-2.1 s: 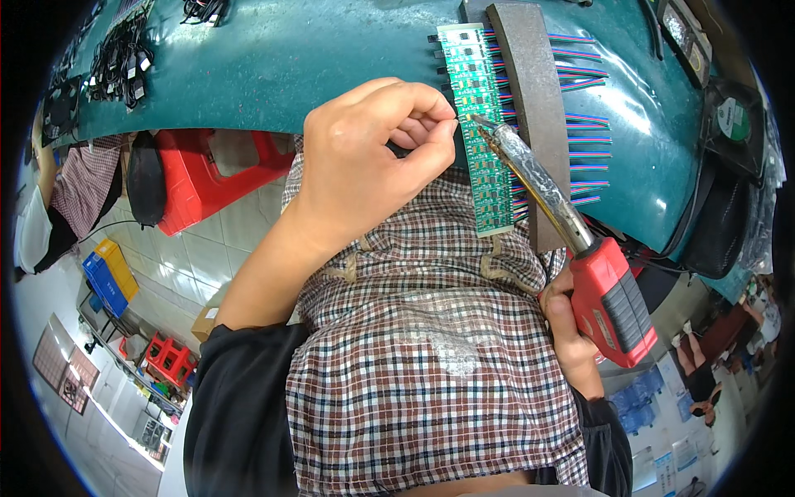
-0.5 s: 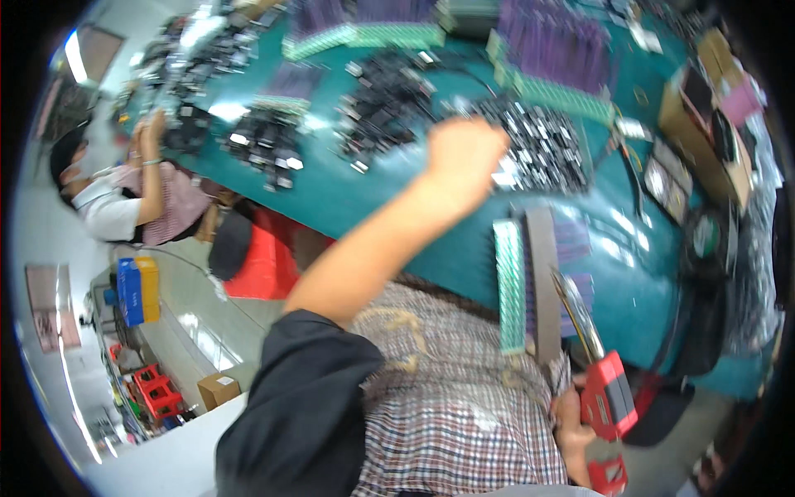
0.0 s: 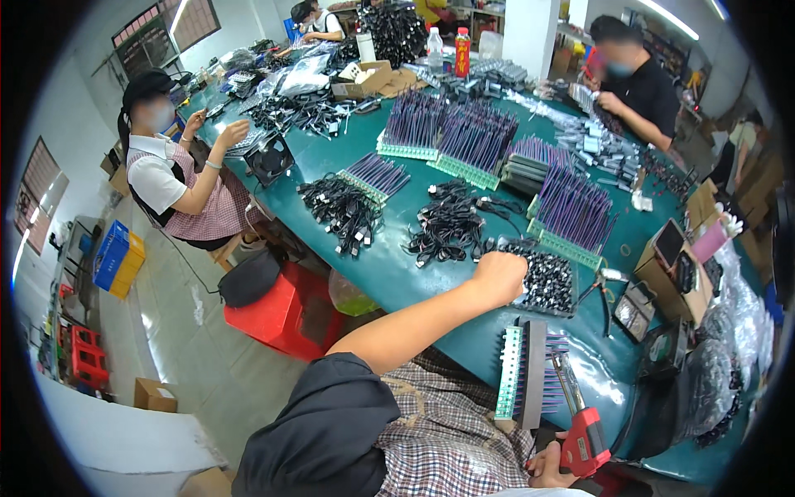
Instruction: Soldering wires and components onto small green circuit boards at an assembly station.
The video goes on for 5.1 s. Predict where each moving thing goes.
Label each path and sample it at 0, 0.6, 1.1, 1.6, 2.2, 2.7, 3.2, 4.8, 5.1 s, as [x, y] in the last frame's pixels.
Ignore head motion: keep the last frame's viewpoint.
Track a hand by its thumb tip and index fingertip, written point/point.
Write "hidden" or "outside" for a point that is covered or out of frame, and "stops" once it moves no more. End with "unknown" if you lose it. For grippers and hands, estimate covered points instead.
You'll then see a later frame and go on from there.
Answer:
red soldering gun: [583, 422] [592, 414] [573, 385] [577, 385] [588, 401] [588, 436] [561, 450] stops
small black electronic component: hidden [519, 285] [523, 407] [527, 414] [529, 422] [498, 371] stops
left hand: [513, 278]/[511, 274] [521, 288]/[520, 288] [519, 405]/[519, 401] [517, 413]/[525, 408] [516, 423]/[524, 419] [489, 373]/[492, 368] stops
right hand: [555, 443]/[563, 436] [553, 429]/[569, 418] [525, 411]/[550, 398] [529, 414]/[553, 403] [532, 427]/[549, 413] [540, 465]/[561, 440] [524, 471]/[535, 457] [527, 473]/[531, 466] [526, 473]/[529, 467]

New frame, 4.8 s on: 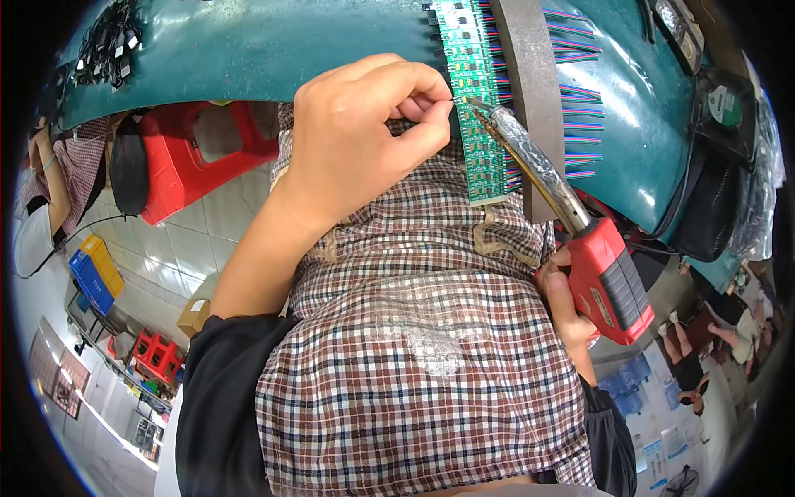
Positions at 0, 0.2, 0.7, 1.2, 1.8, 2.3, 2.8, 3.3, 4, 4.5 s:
red soldering gun: [593, 246] [586, 243] [594, 249] [617, 250] [628, 246] [647, 239] [653, 237] [635, 178] [660, 201] [606, 251]
small black electronic component: hidden hidden hidden hidden hidden hidden [439, 0] [514, 219] [462, 141] [449, 115]
left hand: [431, 105]/[434, 98] [439, 104]/[435, 102] [433, 103]/[435, 98] [432, 105]/[430, 99] outside outside [427, 9]/outside [484, 224]/[498, 212] [449, 145]/[454, 139] [433, 117]/[436, 109]
right hand: [545, 271]/[550, 264] [544, 271]/[548, 265] [543, 276]/[550, 257] [559, 270]/[571, 252] [578, 261]/[589, 244] [595, 254]/[607, 233] [589, 255]/[602, 230] [514, 235]/[569, 176] [550, 253]/[597, 196] [546, 282]/[562, 250]

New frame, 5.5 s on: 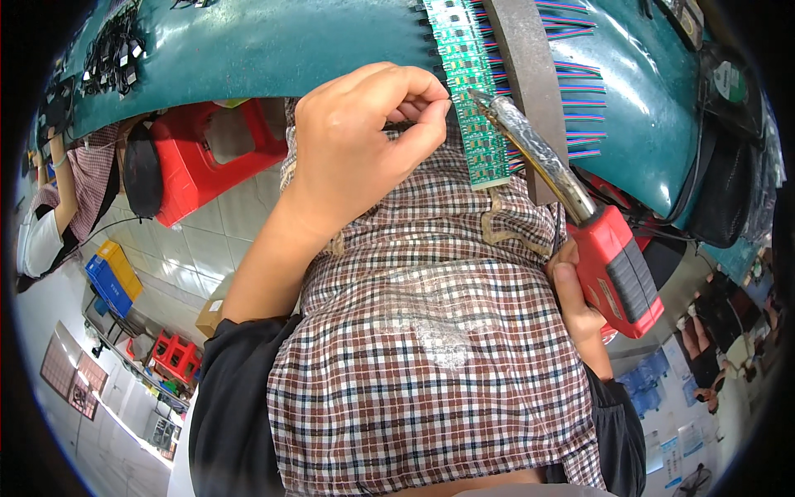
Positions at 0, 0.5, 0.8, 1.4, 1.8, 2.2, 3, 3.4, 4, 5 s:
red soldering gun: [600, 235] [593, 233] [596, 240] [605, 242] [610, 243] [617, 242] [618, 238] [639, 233] [648, 225] [597, 245]
left hand: [434, 104]/[432, 97] [433, 102]/[434, 94] [432, 103]/[435, 92] [437, 104]/[435, 98] [434, 104]/[432, 97] [395, 23]/[385, 16] outside outside [438, 123]/[442, 110] [437, 117]/[444, 106]
right hand: [553, 266]/[554, 254] [555, 262]/[555, 254] [544, 274]/[556, 245] [549, 275]/[557, 250] [546, 276]/[558, 246] [566, 265]/[576, 246] [554, 268]/[562, 243] [580, 256]/[594, 232] [577, 254]/[599, 225] [558, 271]/[561, 255]

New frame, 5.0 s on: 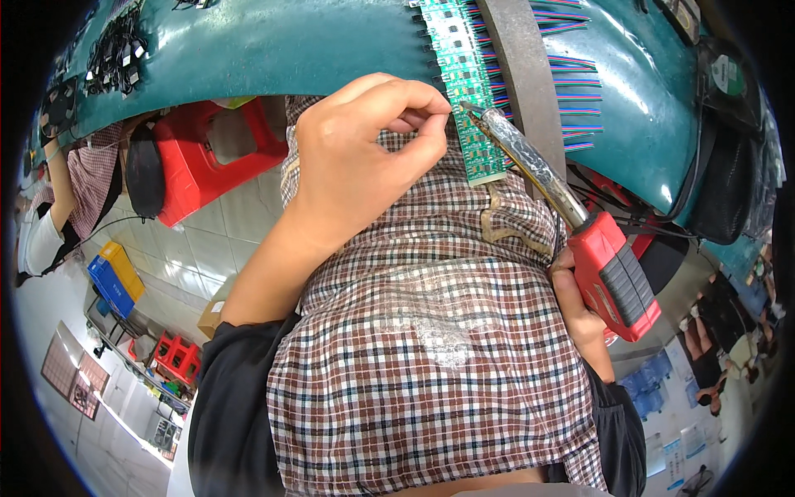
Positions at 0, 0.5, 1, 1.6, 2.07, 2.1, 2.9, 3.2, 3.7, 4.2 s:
right hand: [557, 267]/[559, 251] [556, 268]/[556, 248] [542, 282]/[551, 254] [543, 279]/[554, 248] [541, 278]/[554, 245] [541, 279]/[554, 246] [545, 281]/[555, 254] [544, 281]/[556, 254] [544, 279]/[555, 250] [541, 275]/[551, 247]

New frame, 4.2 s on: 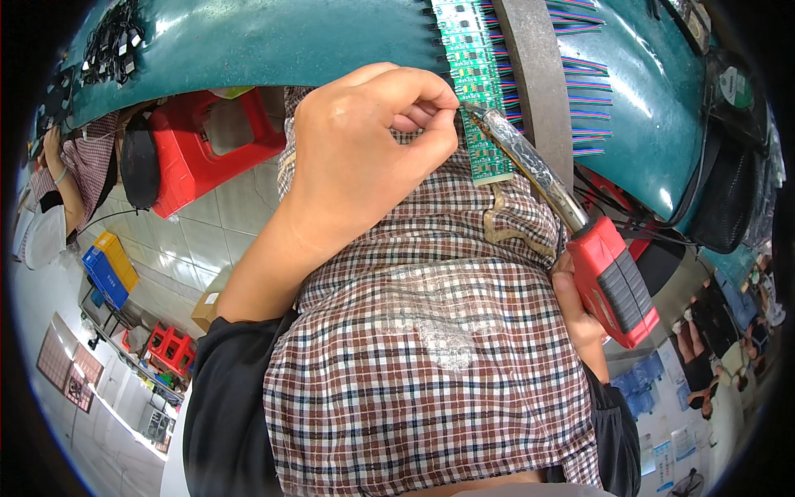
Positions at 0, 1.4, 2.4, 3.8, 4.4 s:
red soldering gun: [595, 245] [606, 240] [649, 189] [663, 220] [601, 252]
small black electronic component: hidden hidden [555, 127] [465, 136] [461, 124]
left hand: [431, 112]/[443, 96] outside [534, 135]/[538, 120] [453, 137]/[449, 131] [446, 126]/[445, 119]
right hand: [542, 280]/[553, 252] [553, 266]/[564, 253] [571, 220]/[610, 197] [592, 268]/[609, 210] [555, 282]/[561, 263]

